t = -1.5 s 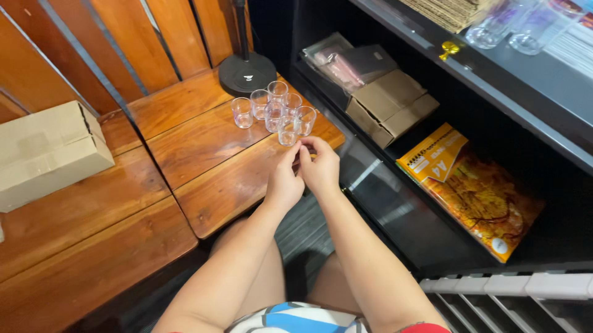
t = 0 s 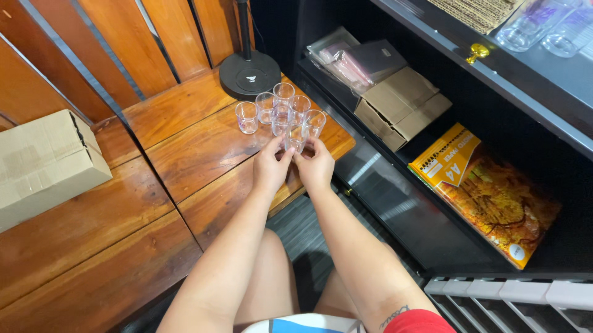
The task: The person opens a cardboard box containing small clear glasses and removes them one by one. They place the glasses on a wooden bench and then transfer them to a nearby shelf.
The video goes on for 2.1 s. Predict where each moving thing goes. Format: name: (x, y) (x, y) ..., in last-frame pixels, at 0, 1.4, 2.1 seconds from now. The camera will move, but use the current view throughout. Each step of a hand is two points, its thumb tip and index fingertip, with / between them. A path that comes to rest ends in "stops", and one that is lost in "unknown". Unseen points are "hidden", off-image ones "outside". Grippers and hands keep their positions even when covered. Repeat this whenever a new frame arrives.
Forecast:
small clear glass: (296, 138) outside outside
left hand: (293, 150)/(284, 135) (563, 72)/(570, 33) (553, 81)/(560, 38)
right hand: (292, 153)/(303, 140) (575, 62)/outside (566, 62)/outside

